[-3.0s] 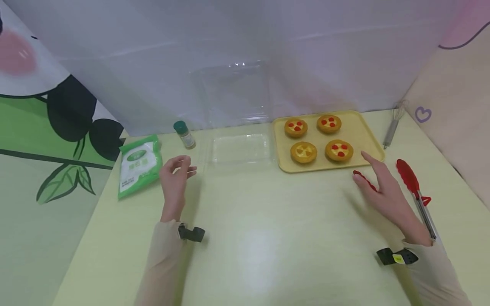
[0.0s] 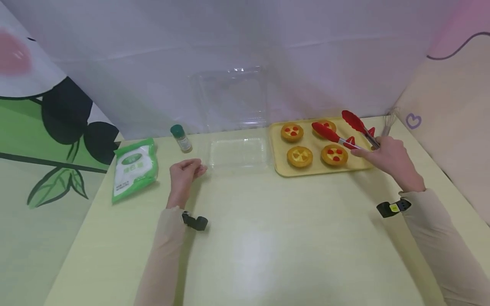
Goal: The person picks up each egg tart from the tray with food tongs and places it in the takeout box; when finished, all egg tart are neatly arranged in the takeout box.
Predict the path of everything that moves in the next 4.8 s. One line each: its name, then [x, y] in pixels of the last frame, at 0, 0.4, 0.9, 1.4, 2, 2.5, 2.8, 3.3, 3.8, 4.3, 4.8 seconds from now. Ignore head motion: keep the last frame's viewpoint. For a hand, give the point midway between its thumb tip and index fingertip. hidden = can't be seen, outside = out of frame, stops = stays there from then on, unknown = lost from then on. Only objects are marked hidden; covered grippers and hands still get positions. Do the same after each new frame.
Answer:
red-tipped metal tongs: [358, 147] [349, 143] [346, 143] [343, 143] [304, 149] [263, 153] [252, 157] [243, 157] [243, 158] [260, 155] [296, 168]
egg tart with red topping: [325, 127] [325, 127] [323, 129] [317, 123] [273, 131] [233, 148] [225, 152] [219, 156] stops
right hand: [355, 154] [346, 150] [343, 151] [340, 154] [300, 155] [263, 163] [254, 164] [247, 162] [250, 161] [266, 162] [294, 170]

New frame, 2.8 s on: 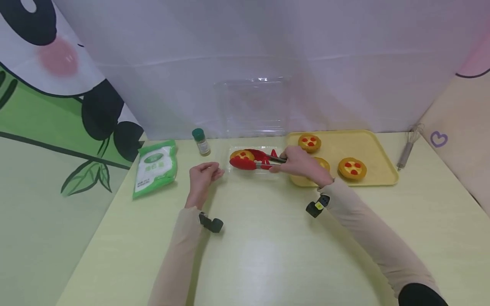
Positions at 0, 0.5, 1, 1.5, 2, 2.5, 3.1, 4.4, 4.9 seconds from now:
red-tipped metal tongs: [271, 164] [263, 163] [264, 162] [282, 160] [314, 174] [347, 178] [381, 184] [385, 189] [381, 184]
egg tart with red topping: [352, 169] [352, 169] [352, 169] [352, 169] [352, 169] [352, 169] [352, 169] [354, 167] [347, 155]
right hand: [270, 172] [263, 169] [266, 169] [282, 170] [310, 180] [341, 184] [374, 190] [382, 192] [376, 186]

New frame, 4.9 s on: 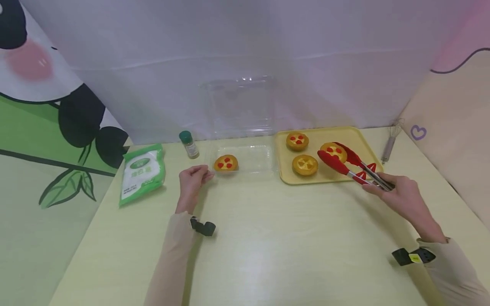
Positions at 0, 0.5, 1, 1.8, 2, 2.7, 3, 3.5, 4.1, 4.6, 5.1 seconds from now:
red-tipped metal tongs: [365, 179] [337, 173] [301, 166] [266, 156] [264, 156] [264, 155] [266, 157] [274, 156] [290, 155] [315, 154] [323, 153]
egg tart with red topping: [333, 153] [302, 151] [269, 150] [241, 145] [241, 146] [244, 149] stops
right hand: [361, 181] [332, 174] [298, 167] [263, 165] [262, 166] [262, 163] [265, 162] [272, 158] [285, 160] [309, 160] [321, 161]

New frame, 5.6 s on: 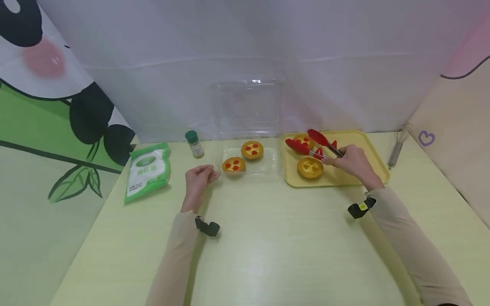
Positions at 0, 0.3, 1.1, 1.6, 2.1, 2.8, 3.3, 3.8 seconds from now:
red-tipped metal tongs: [325, 156] [325, 156] [330, 156] [314, 163] [297, 168] [286, 165] stops
egg tart with red topping: [303, 142] [302, 143] [304, 137] [285, 144] [267, 155] [260, 157] [263, 158] [259, 161]
right hand: [323, 164] [322, 164] [323, 162] [309, 164] [293, 169] [284, 172] [285, 167] [281, 168]

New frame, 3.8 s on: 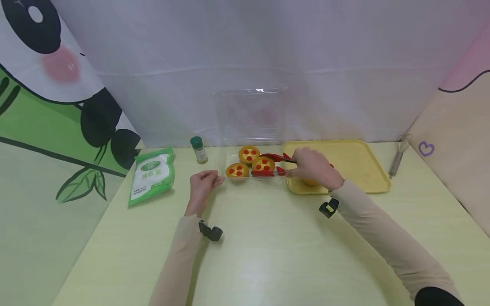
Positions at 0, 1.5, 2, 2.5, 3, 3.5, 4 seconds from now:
red-tipped metal tongs: [286, 169] [293, 162] [313, 166] [332, 171] [344, 183] [342, 191] [345, 191]
egg tart with red topping: [263, 166] [270, 155] stops
egg tart with yellow topping: [309, 181] [309, 181] [309, 181] [309, 181] [309, 181] [309, 181] [313, 171]
right hand: [284, 173] [291, 165] [307, 169] [326, 174] [338, 185] [337, 191] [341, 190]

